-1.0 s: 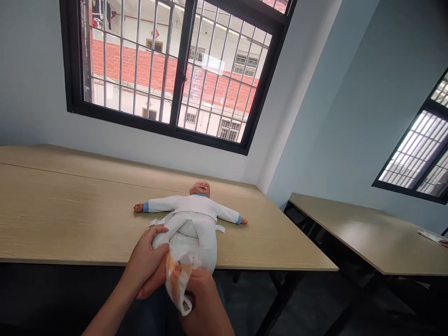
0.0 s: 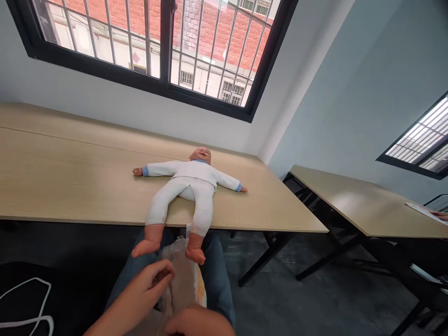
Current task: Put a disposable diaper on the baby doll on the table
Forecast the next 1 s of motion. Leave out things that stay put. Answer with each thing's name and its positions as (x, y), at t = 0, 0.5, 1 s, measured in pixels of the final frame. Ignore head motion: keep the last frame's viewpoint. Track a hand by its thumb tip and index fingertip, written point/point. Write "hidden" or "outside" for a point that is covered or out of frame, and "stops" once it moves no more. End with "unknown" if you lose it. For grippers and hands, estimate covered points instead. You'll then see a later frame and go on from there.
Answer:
white disposable diaper with colorful print: (178, 289) (172, 305) (169, 310)
left hand: (176, 272)/(175, 281) (188, 239)/(190, 237) (193, 241)/(187, 250)
right hand: outside outside (192, 261)/(196, 263)

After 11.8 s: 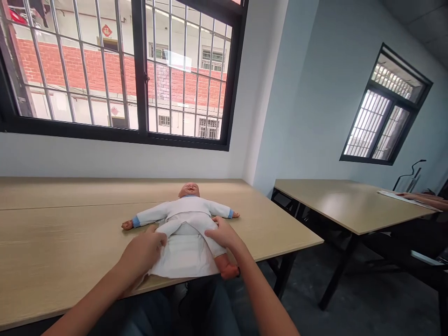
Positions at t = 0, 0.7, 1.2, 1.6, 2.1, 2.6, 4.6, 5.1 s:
white disposable diaper with colorful print: (184, 253) (180, 252) (182, 257) (187, 256) (190, 251) (181, 229) (186, 237) (179, 232)
left hand: (158, 244)/(164, 246) (185, 234)/(195, 232) (183, 235)/(198, 230) (180, 238)/(197, 231) (169, 249)/(187, 242) (170, 236)/(184, 222) (201, 228)/(207, 223) (208, 228)/(204, 218)
right hand: (208, 233)/(209, 223) (192, 273)/(190, 270) (196, 287)/(192, 284) (204, 285)/(201, 284) (220, 266)/(211, 264) (196, 219)/(196, 223) (221, 218)/(217, 223) (212, 223)/(212, 223)

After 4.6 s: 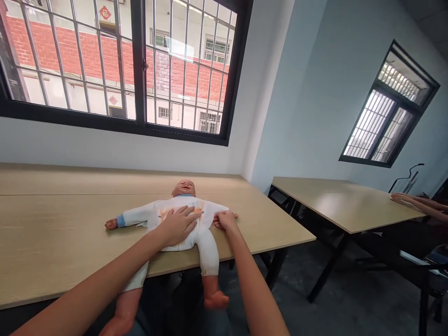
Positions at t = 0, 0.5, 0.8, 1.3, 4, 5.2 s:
white disposable diaper with colorful print: (179, 230) (173, 224) (173, 224) (173, 226) (171, 226) (171, 234)
left hand: (195, 221)/(201, 216) (202, 221)/(199, 211) (202, 221)/(201, 210) (202, 219)/(205, 215) (202, 223)/(201, 219) (189, 220)/(188, 209)
right hand: (216, 212)/(211, 217) (207, 217)/(206, 216) (210, 218)/(208, 217) (211, 216)/(207, 217) (213, 216)/(217, 213) (200, 218)/(194, 214)

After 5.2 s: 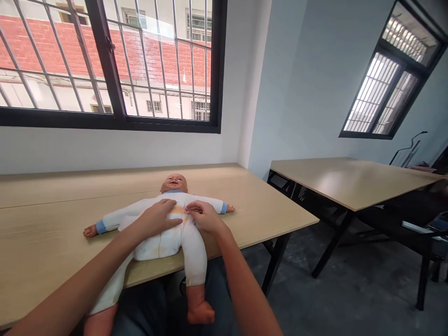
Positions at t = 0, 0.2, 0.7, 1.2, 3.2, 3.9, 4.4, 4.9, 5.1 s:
left hand: (179, 218)/(179, 206) (180, 220)/(179, 209) (161, 215)/(160, 203) (145, 248)/(149, 226) (135, 234)/(142, 229) (135, 222)/(131, 220) (134, 226)/(130, 220) (134, 220)/(129, 224) (133, 220)/(128, 222)
right hand: (190, 214)/(184, 210) (184, 218)/(176, 216) (165, 211)/(159, 212) (135, 226)/(147, 211) (142, 205)/(150, 205) (142, 200)/(154, 201) (142, 200)/(153, 200) (143, 206)/(149, 207) (142, 217)/(140, 215)

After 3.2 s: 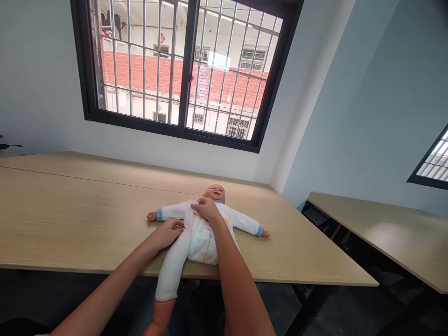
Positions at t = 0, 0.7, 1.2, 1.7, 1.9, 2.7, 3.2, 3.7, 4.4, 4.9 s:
left hand: (184, 230)/(188, 227) (181, 218)/(179, 215) (182, 222)/(179, 215) (184, 217)/(179, 219) (183, 217)/(178, 217) (189, 214)/(186, 217) (200, 215)/(194, 216) (205, 226)/(208, 223) (204, 227)/(205, 216) (204, 227)/(206, 218)
right hand: (192, 206)/(198, 207) (195, 201)/(202, 204) (195, 201)/(202, 204) (193, 207)/(197, 209) (188, 216)/(187, 214) unknown

